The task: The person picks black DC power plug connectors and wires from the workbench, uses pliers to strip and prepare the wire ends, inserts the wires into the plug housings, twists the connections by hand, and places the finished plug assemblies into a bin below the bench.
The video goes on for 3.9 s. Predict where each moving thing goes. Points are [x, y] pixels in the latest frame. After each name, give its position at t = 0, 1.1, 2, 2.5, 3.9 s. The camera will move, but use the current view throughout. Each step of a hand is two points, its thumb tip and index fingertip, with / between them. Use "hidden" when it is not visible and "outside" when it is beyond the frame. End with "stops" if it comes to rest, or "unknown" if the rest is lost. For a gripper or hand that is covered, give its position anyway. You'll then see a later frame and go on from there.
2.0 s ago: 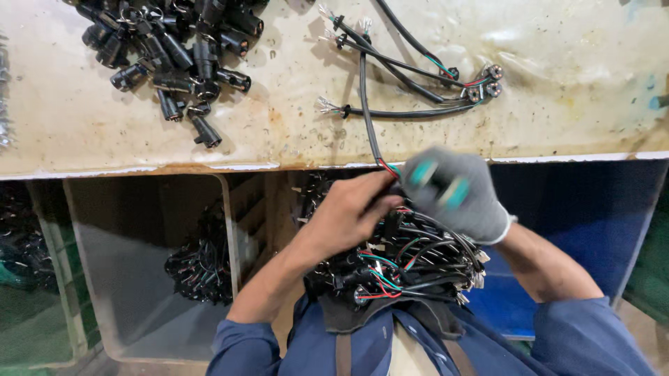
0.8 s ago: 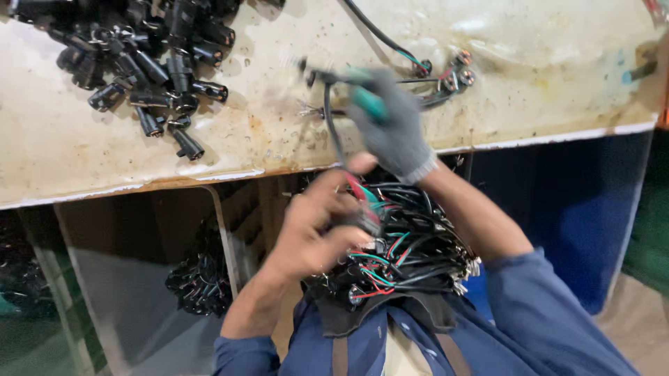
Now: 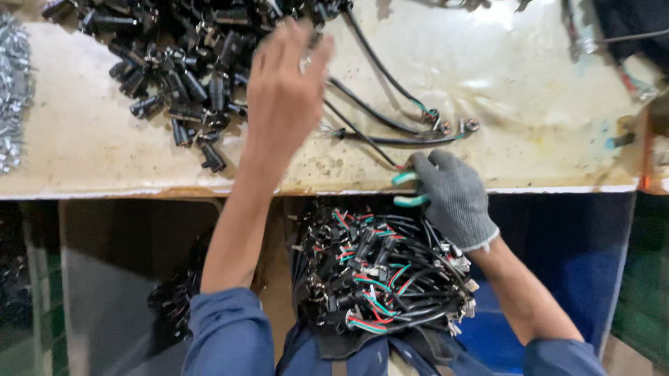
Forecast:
green-handled pliers: [413, 188] [431, 177] [482, 196] [462, 138] [424, 170]
black cable with coloured wires: [361, 136] [358, 126] [326, 133] [388, 144] hidden
left hand: [320, 65]/[329, 37] [375, 201]/[383, 194] [376, 204]/[372, 190] [397, 248]/[413, 193] [291, 173]/[265, 152]
right hand: [432, 181]/[419, 156] [410, 185]/[409, 175] [419, 183]/[425, 188] [425, 154]/[431, 156] [426, 168]/[430, 152]

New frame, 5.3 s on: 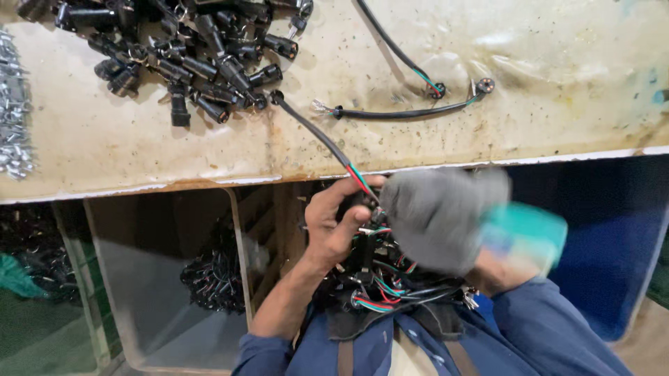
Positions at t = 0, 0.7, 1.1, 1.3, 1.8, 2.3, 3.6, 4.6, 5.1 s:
green-handled pliers: [507, 232] [442, 99] [418, 156] [451, 138] [449, 192] [522, 130] [446, 143] [548, 182] [510, 122]
black cable with coloured wires: [389, 42] [390, 32] [375, 80] [390, 69] [371, 104] [353, 131] hidden hidden hidden
black cable with coloured wires: [406, 114] [406, 114] [406, 114] [406, 114] [406, 114] [406, 114] [383, 82] [334, 132] [342, 152]
black plug housing: hidden hidden [252, 89] [341, 159] [368, 190] [376, 207] hidden hidden hidden
black plug housing: hidden hidden hidden hidden hidden hidden [310, 113] [386, 183] [407, 193]
left hand: [370, 214]/[375, 183] [318, 209]/[319, 166] [268, 110]/[260, 81] [334, 162]/[356, 144] [385, 193]/[381, 171] [390, 213]/[380, 147] [290, 124]/[320, 93] [403, 191]/[404, 166] [416, 208]/[418, 137]
right hand: [440, 234]/[444, 226] [414, 93]/[438, 98] [429, 157]/[431, 139] [425, 146]/[425, 104] [406, 180]/[405, 169] [437, 161]/[436, 147] [451, 130]/[459, 124] [444, 187]/[450, 167] [438, 142]/[442, 119]

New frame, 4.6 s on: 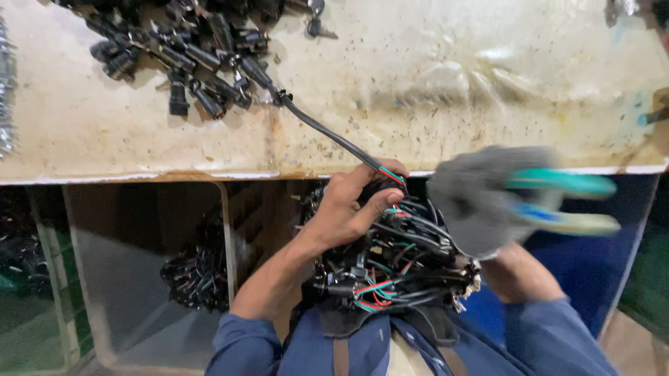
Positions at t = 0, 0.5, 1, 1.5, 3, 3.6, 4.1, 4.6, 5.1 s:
green-handled pliers: [533, 198] [501, 140] [457, 36] stops
black cable with coloured wires: [337, 138] [343, 158] hidden hidden hidden hidden hidden hidden hidden
black plug housing: [383, 190] [402, 201] hidden hidden hidden hidden hidden hidden hidden
bundle of wired plug assemblies: [389, 259] [389, 259] [389, 259] [389, 259] [392, 270] [410, 252] [404, 242] [412, 243] [308, 286]
left hand: [399, 199]/[401, 175] [410, 216]/[416, 148] [339, 223]/[359, 190] [319, 202]/[326, 180] [402, 328]/[431, 281] [413, 264]/[421, 237] [434, 237]/[444, 210] [425, 233]/[452, 182] [326, 280]/[316, 219]
right hand: [440, 198]/[447, 180] [436, 154]/[441, 134] [400, 256]/[384, 212] [414, 273]/[405, 253] [413, 167]/[415, 142] [441, 306]/[470, 266] [433, 282]/[473, 250] [421, 235]/[410, 210] [327, 245]/[315, 233]

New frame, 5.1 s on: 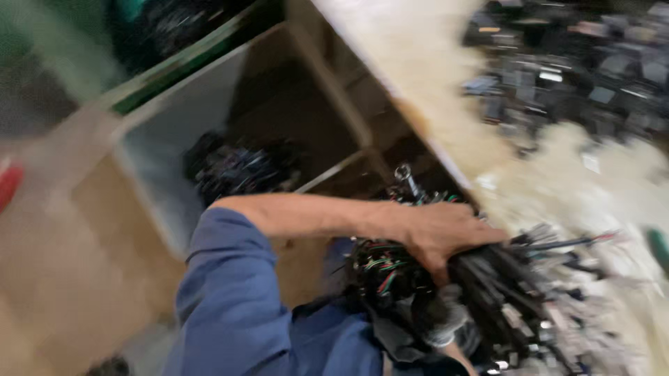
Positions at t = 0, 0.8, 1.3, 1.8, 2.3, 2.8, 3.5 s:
bundle of wired plug assemblies: [460, 277] [220, 115] [266, 134] stops
pile of black plug housings: [575, 73] [575, 73] [575, 73] [575, 73] [575, 73] [575, 73] outside
left hand: [442, 289]/[506, 243] [234, 122]/[227, 98] [330, 149]/[332, 137] [364, 204]/[363, 195] [372, 197]/[370, 190] [380, 182]/[379, 174] outside
right hand: [435, 266]/[418, 249] [349, 197]/[347, 181] [561, 276]/[570, 269] [573, 274]/[584, 269] [533, 276]/[544, 273] [534, 263]/[541, 263] [603, 70]/[665, 69]

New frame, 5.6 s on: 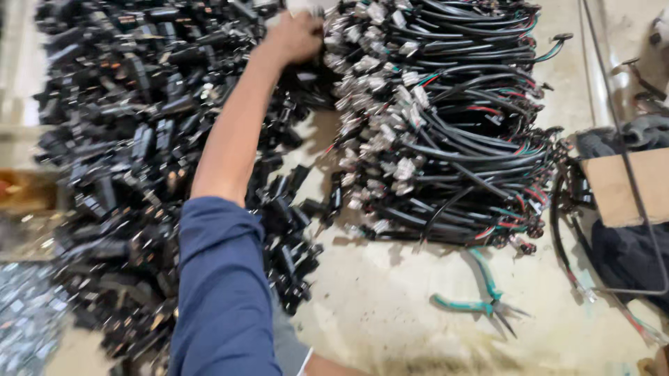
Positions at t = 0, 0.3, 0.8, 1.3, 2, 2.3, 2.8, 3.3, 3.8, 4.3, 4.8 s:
green-handled pliers: [483, 300] [483, 300] [483, 300] [450, 296] [449, 148] [410, 241] [375, 300] [371, 350] outside outside [508, 361]
pile of black plug housings: [157, 146] [166, 196] [171, 312] outside stops
bundle of black cables with white connectors: [444, 183] [444, 183] [444, 183] [444, 183] [443, 196] [429, 289] [388, 345] [393, 358] outside stops
right hand: [222, 315]/[214, 269] [204, 356]/[193, 313] outside/[193, 371] [459, 318]/[472, 287] [441, 151]/[457, 147] [408, 245]/[422, 243] [362, 303]/[380, 305] [363, 340]/[387, 354] outside outside [500, 373]/outside

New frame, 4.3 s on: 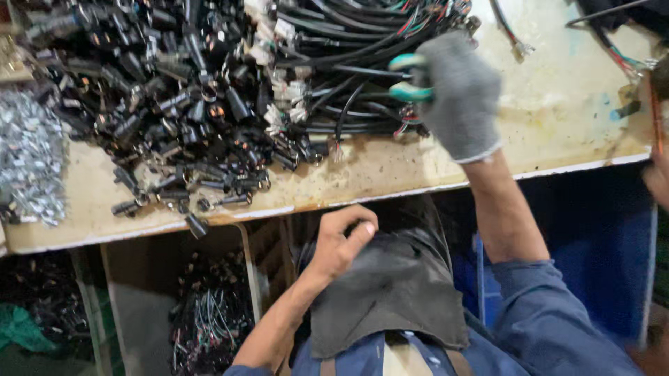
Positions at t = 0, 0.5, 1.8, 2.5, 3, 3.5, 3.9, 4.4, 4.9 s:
green-handled pliers: [414, 78] [446, 32] [427, 172] [547, 215] [479, 170] [412, 194] [441, 148] [429, 209] [479, 164]
black plug housing: [355, 227] [357, 228] [373, 215] [383, 226] hidden hidden hidden hidden hidden
black cable with coloured wires: hidden [364, 121] [371, 136] [346, 166] [380, 184] hidden hidden hidden hidden
black cable with coloured wires: hidden hidden [382, 130] [382, 130] [382, 130] [389, 130] [399, 120] [381, 150] [382, 160]
black plug housing: hidden hidden hidden hidden hidden hidden [332, 196] [379, 226] [378, 237]
left hand: [372, 228]/[372, 223] [372, 229]/[367, 217] [380, 218]/[385, 207] [390, 231]/[392, 214] [397, 260]/[409, 228] [326, 151]/[323, 135] [358, 206]/[334, 178] [392, 233]/[390, 209] [392, 246]/[390, 222]
right hand: [414, 77]/[413, 68] [436, 44]/[431, 36] [436, 172]/[439, 153] [446, 214]/[445, 204] [432, 174]/[434, 162] [414, 189]/[420, 170] [420, 166]/[418, 155] [403, 219]/[404, 216] [438, 189]/[447, 193]

